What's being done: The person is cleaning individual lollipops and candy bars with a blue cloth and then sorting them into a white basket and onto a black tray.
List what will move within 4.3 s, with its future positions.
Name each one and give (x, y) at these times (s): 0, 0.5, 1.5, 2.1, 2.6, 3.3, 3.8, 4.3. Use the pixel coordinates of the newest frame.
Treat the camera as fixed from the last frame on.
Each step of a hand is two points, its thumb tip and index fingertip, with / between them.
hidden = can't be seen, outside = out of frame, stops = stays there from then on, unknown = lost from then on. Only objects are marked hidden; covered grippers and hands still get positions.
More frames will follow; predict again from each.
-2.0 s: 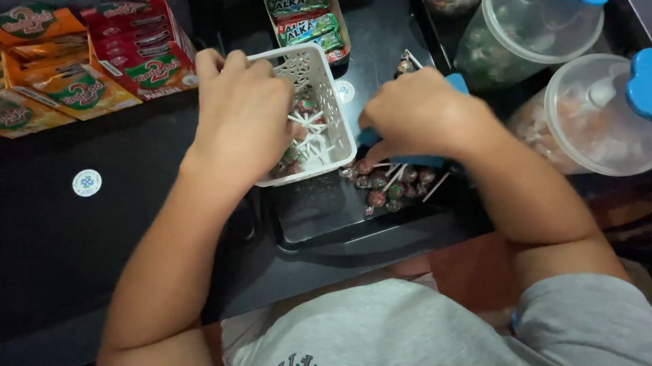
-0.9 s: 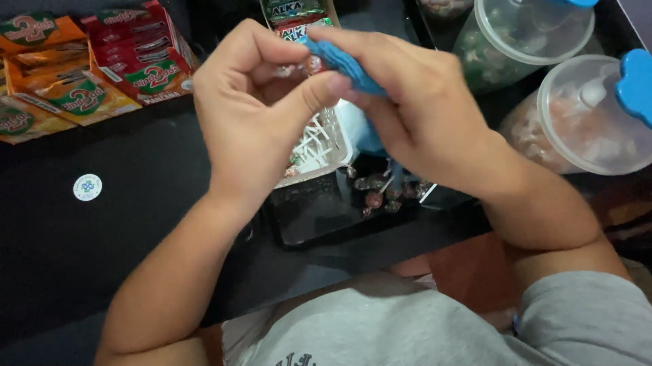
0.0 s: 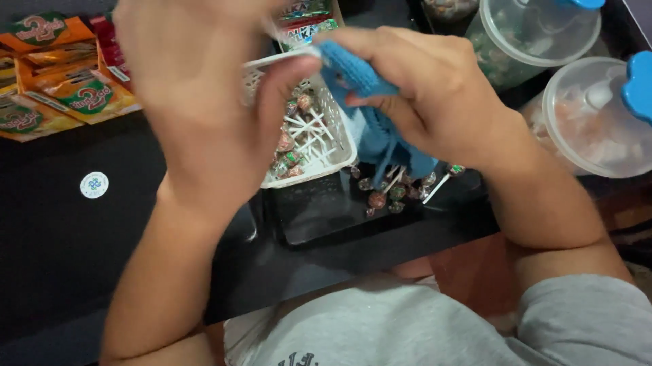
blue cloth: (379, 117) (430, 119) (429, 130) (355, 37) (377, 88) (387, 57) (385, 107) (433, 125)
red-orange wrapped lollipop: (311, 95) (310, 124) hidden hidden hidden hidden hidden hidden
red wrapped lollipop: hidden hidden (361, 75) (346, 83) (347, 52) (349, 9) (361, 81) hidden
left hand: (320, 49)/(295, 24) (270, 130)/(265, 136) (286, 125)/(289, 129) (337, 97)/(339, 103) (360, 79)/(359, 84) (326, 60)/(334, 50) (354, 81)/(337, 71) (295, 155)/(285, 134)
right hand: (349, 88)/(331, 39) (401, 80)/(428, 58) (389, 105)/(394, 83) (359, 108)/(320, 11) (354, 89)/(355, 44) (313, 99)/(297, 42) (350, 103)/(334, 51) (404, 104)/(398, 94)

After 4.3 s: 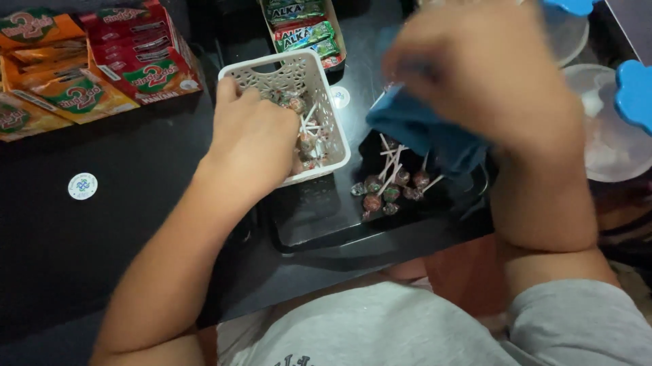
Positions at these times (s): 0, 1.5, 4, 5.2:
blue cloth: (428, 127) (363, 64) (419, 82) (377, 161)
red wrapped lollipop: hidden hidden (345, 83) (312, 125)
left hand: (290, 156)/(280, 135) (334, 74)/(303, 62) (365, 105)/(324, 60) (320, 123)/(303, 116)
right hand: (399, 105)/(394, 95) (362, 125)/(310, 11) (504, 20)/outside (316, 115)/(369, 102)

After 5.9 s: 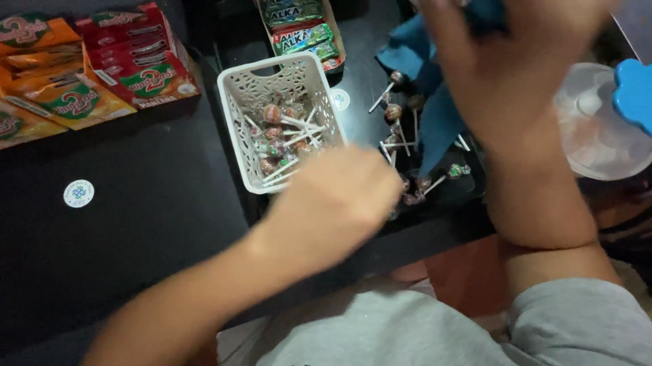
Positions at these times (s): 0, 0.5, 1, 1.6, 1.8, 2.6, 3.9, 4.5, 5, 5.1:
blue cloth: (405, 124) (421, 98) (391, 100) (376, 145) (385, 149) (360, 142) (417, 132) (357, 112) (367, 154) (362, 166)
green and red wrapped lollipop: hidden hidden hidden (322, 85) (313, 109) (329, 73) hidden hidden hidden hidden
brown wrapped lollipop: hidden hidden hidden hidden hidden hidden hidden (317, 92) (335, 131) (344, 142)
left hand: (378, 182)/(369, 192) (384, 194)/(397, 169) (334, 120)/(338, 114) (319, 94)/(329, 82) (326, 115)/(310, 93) (335, 107)/(333, 77) (311, 116)/(307, 101) (326, 87)/(317, 97) (332, 111)/(325, 44) (336, 111)/(338, 83)

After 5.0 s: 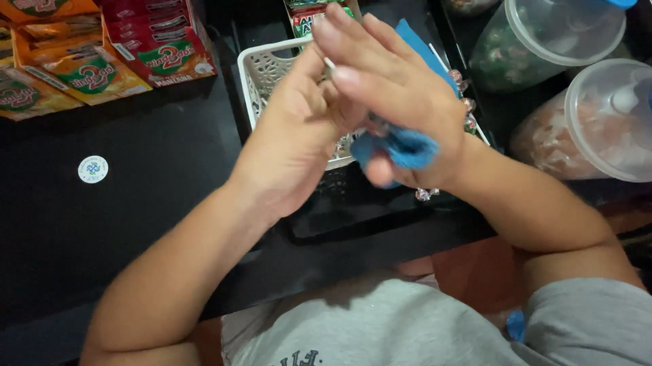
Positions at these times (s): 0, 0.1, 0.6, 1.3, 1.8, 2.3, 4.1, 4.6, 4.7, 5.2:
blue cloth: (402, 142) (399, 154) (386, 150) (458, 100) (461, 93) (467, 83) hidden hidden hidden (416, 109)
brown wrapped lollipop: (367, 117) (377, 129) hidden hidden hidden hidden hidden hidden hidden hidden
red wrapped lollipop: hidden hidden hidden (418, 178) (410, 142) (395, 77) hidden hidden hidden hidden
red wrapped lollipop: hidden hidden hidden hidden hidden (426, 181) (426, 181) (410, 161) (408, 163) (352, 146)
left hand: (367, 96)/(357, 27) (368, 96)/(370, 68) (350, 112)/(337, 117) (277, 119)/(293, 127) (415, 193)/(433, 181) (394, 107)/(411, 70) (305, 122)/(306, 111) (411, 200)/(413, 196) (413, 202)/(413, 201) (374, 108)/(342, 59)
right hand: (381, 178)/(334, 74) (374, 185)/(340, 78) (370, 97)/(328, 48) (463, 59)/(439, 50) unknown

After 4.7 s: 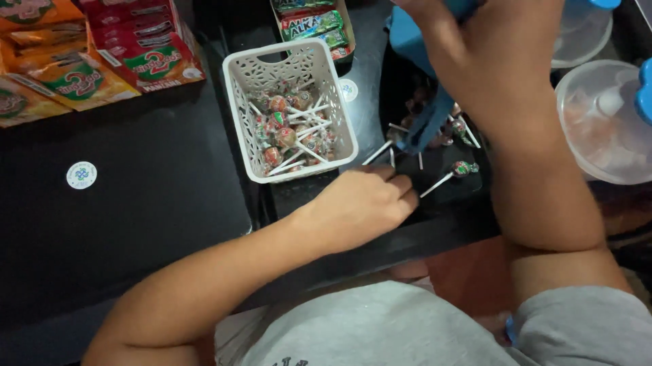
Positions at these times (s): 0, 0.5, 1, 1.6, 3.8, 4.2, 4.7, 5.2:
blue cloth: hidden (381, 113) (399, 136) (381, 140) hidden (468, 122) (455, 115) (446, 110)
red wrapped lollipop: (393, 165) (318, 151) (370, 124) (321, 98) hidden hidden hidden hidden
bunch of wrapped lollipops: (420, 117) hidden hidden hidden (364, 103) (371, 103) stops
left hand: (400, 204)/(399, 203) (343, 112)/(313, 63) (377, 148)/(373, 107) (319, 80)/(322, 89) (429, 138)/(428, 89) (429, 145)/(425, 116) (395, 204)/(404, 183) (378, 171)/(377, 175)

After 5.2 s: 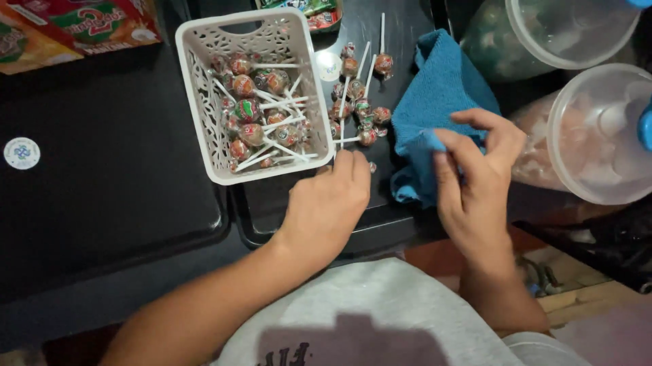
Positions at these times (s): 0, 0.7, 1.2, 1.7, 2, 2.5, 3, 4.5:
blue cloth: (436, 112) (445, 107) (462, 117) (436, 112) (440, 100) (455, 113) (461, 91) (431, 95)
green wrapped lollipop: hidden (390, 154) (415, 165) (378, 174) hidden hidden hidden hidden
orange and green wrapped lollipop: (367, 135) (367, 135) (367, 135) (367, 135) (367, 135) (356, 142) (429, 197) (285, 106)
left hand: (355, 167)/(354, 172) (403, 177)/(390, 146) (411, 178)/(386, 187) (374, 170)/(371, 152) (307, 135)/(310, 109) (379, 146)/(379, 133) (434, 161)/(429, 155) (290, 148)/(303, 126)
right hand: (450, 147)/(434, 134) (397, 175)/(412, 125) (483, 191)/(471, 99) (415, 191)/(410, 192) (411, 152)/(428, 156) (507, 133)/(493, 86) (454, 159)/(420, 85) (396, 144)/(401, 164)

